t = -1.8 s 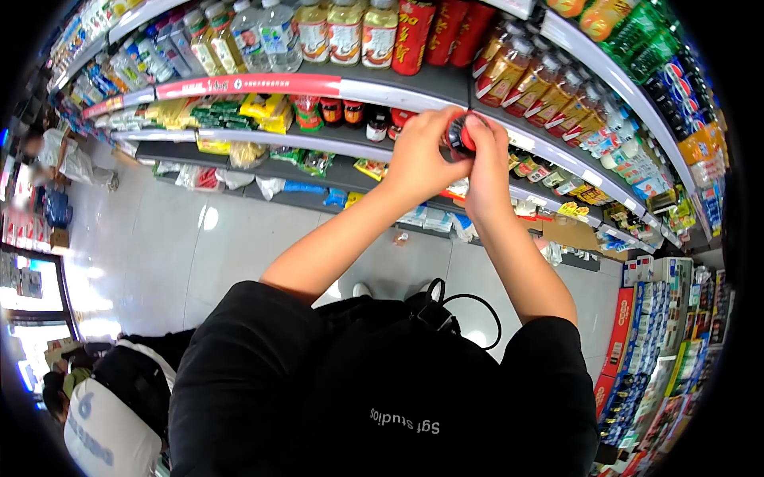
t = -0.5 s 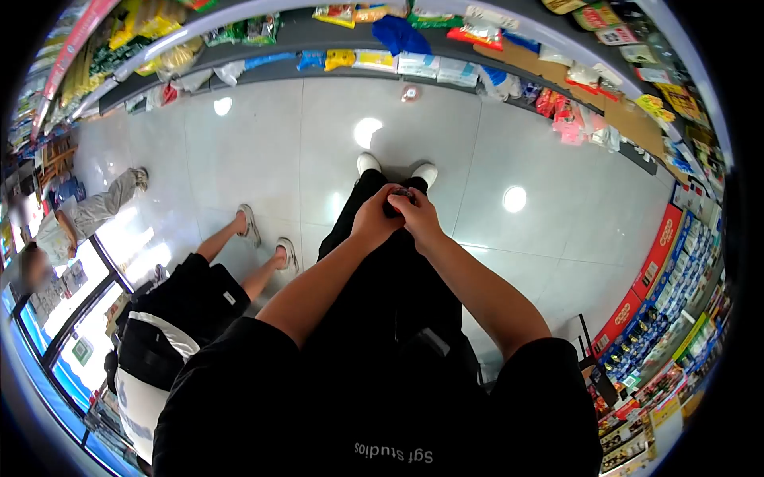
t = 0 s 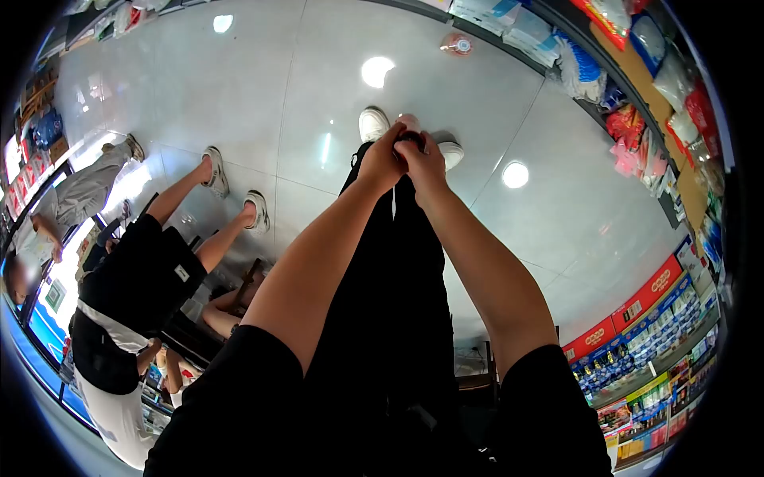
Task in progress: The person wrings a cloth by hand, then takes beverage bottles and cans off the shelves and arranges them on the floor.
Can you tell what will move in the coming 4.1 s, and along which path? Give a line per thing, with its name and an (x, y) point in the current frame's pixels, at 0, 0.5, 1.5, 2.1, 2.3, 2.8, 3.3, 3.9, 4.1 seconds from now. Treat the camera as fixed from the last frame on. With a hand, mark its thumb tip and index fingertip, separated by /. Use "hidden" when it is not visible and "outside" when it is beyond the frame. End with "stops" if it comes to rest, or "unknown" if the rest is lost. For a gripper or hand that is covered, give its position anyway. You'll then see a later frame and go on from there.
red herbal tea bottle with red cap: (408, 134) (442, 90) (453, 67) stops
left hand: (411, 158)/(403, 126) (443, 105)/(431, 84) (452, 104)/(440, 87) (442, 225)/(437, 218) (447, 248)/(442, 232) (598, 324)/(599, 294) (675, 349)/(682, 309) unknown
right hand: (401, 143)/(410, 134) (437, 89)/(452, 90) (451, 82)/(454, 87) (460, 212)/(458, 211) (515, 271)/(506, 252) unknown

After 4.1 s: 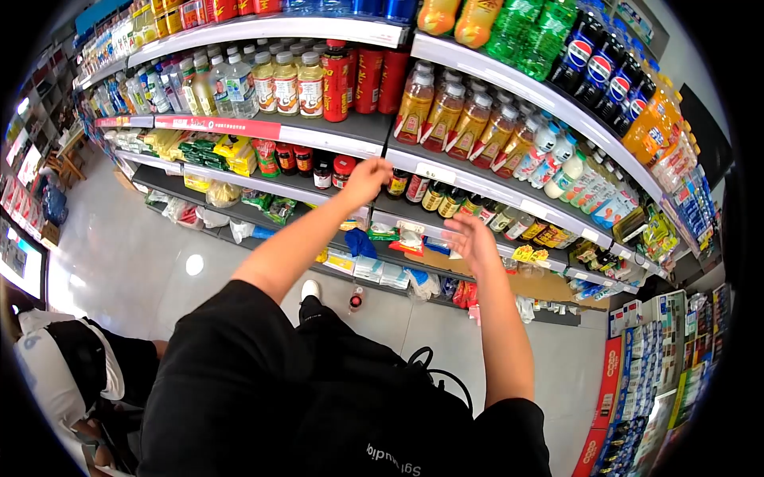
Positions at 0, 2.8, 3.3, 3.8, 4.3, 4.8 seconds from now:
red herbal tea bottle with yellow lettering: (393, 81) (396, 133) (371, 164) (350, 275) (351, 330) (351, 319)
left hand: (386, 173)/(392, 167) (394, 86)/(391, 69) (388, 141)/(383, 126) (355, 280)/(352, 263) (351, 329)/(347, 319) (348, 322)/(347, 317)
right hand: (467, 215)/(456, 216) (386, 75)/(385, 74) (373, 139)/(389, 128) (348, 275)/(355, 267) (349, 327)/(356, 322) (347, 319)/(355, 316)

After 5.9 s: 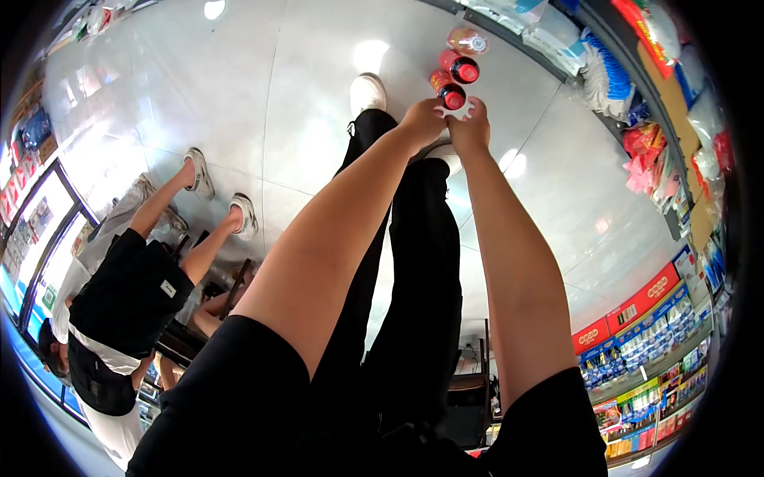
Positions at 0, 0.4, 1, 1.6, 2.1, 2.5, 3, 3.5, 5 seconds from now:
left hand: (446, 123)/(446, 102) (523, 184)/(524, 146) unknown
right hand: (447, 116)/(470, 100) (498, 201)/(515, 181) (641, 425)/(648, 404) (568, 385)/(567, 373) (540, 370)/(533, 365) (535, 364)/(536, 361) (533, 357)/(537, 352) (530, 357)/(532, 353) (505, 347)/(500, 355)

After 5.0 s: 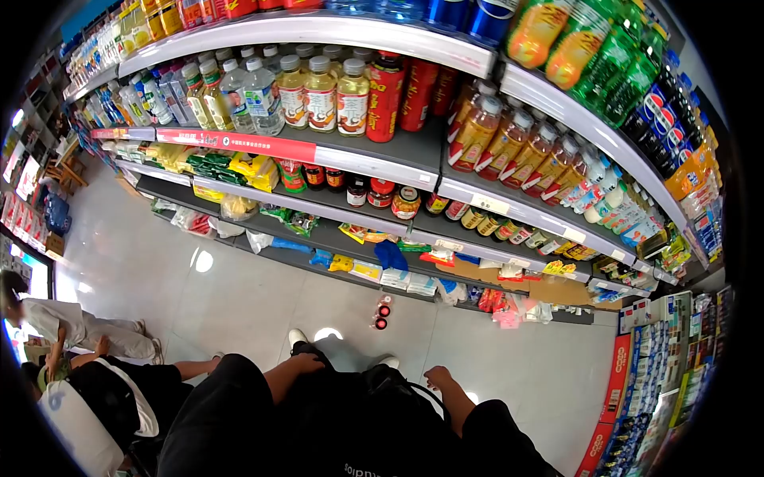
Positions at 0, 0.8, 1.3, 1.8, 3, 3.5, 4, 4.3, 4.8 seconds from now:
red herbal tea bottle with red cap: (418, 94) (418, 94) (418, 94) (418, 94) (418, 94) (421, 86) (424, 92) (431, 102) (424, 153)
left hand: (324, 370)/(320, 362) (296, 335)/(295, 335) (317, 337)/(306, 329) (306, 317)/(302, 314) (385, 116)/(390, 91) (403, 93)/(409, 81) (403, 104)/(405, 91) (396, 118)/(410, 115) (408, 153)/(430, 155)
right hand: (423, 375)/(425, 382) (374, 361)/(378, 363) (411, 356)/(420, 350) (389, 346)/(394, 346) (425, 92)/(432, 78) (408, 54)/(434, 41) (418, 74)/(440, 57) (414, 108)/(438, 86) (415, 176)/(432, 149)

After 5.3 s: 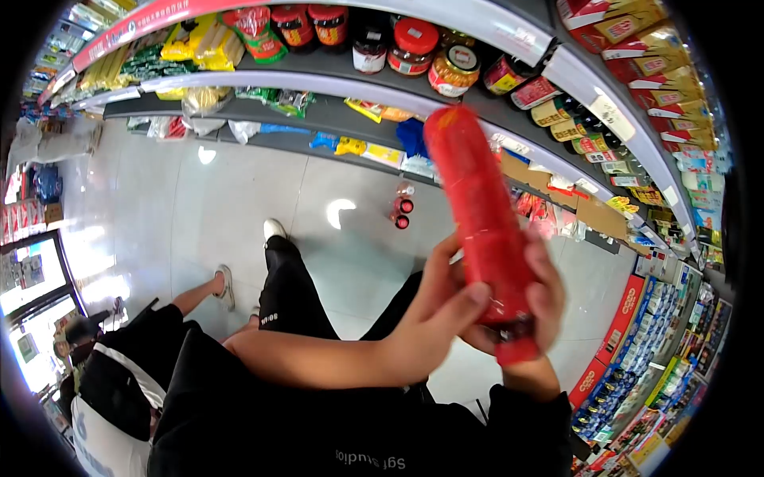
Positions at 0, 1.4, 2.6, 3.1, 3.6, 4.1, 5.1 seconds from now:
red herbal tea bottle with red cap: (483, 227) (374, 252) (394, 232) stops
left hand: (481, 279)/(473, 232) (369, 252)/(373, 254) (393, 232)/(398, 230) (391, 233)/(395, 236) (392, 219)/(397, 218) (454, 111)/(469, 74) outside
right hand: (473, 302)/(533, 266) (374, 261)/(381, 252) (394, 237)/(401, 235) (395, 240)/(398, 239) (390, 224)/(390, 221) (505, 120)/(509, 89) unknown

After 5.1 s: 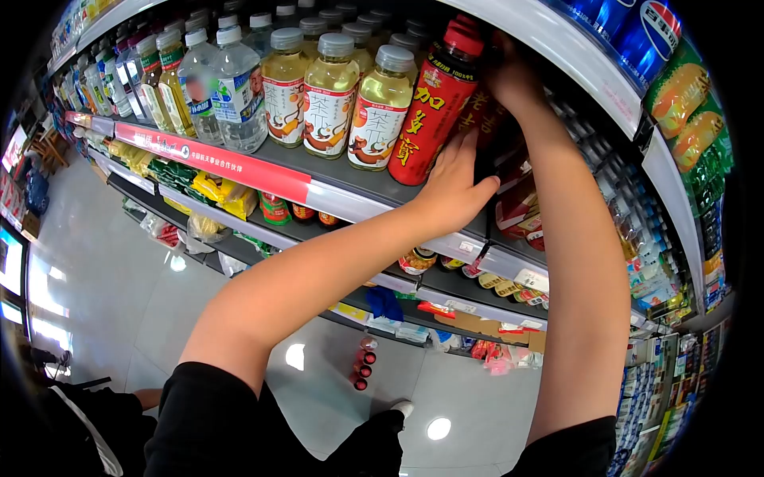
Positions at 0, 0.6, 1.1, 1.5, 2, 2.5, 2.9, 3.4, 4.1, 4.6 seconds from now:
red herbal tea bottle with red cap: (476, 110) (497, 122) (478, 219) (479, 280) (419, 362) (351, 392) (331, 403) (327, 374) (342, 345) (343, 343)
left hand: (491, 176)/(469, 129) (485, 151)/(472, 130) (484, 180)/(487, 184) (506, 308)/(475, 245) (424, 399)/(395, 353) (352, 388)/(345, 386) (333, 393)/(339, 397) (329, 380)/(331, 379) (346, 352)/(348, 350) (346, 350)/(350, 348)
right hand: (479, 57)/(500, 27) (502, 106)/(525, 89) (476, 215)/(489, 210) (507, 333)/(525, 333) (416, 431)/(431, 428) (357, 416)/(365, 399) (334, 412)/(338, 400) (333, 386)/(341, 380) (348, 352)/(355, 347) (349, 348)/(356, 343)

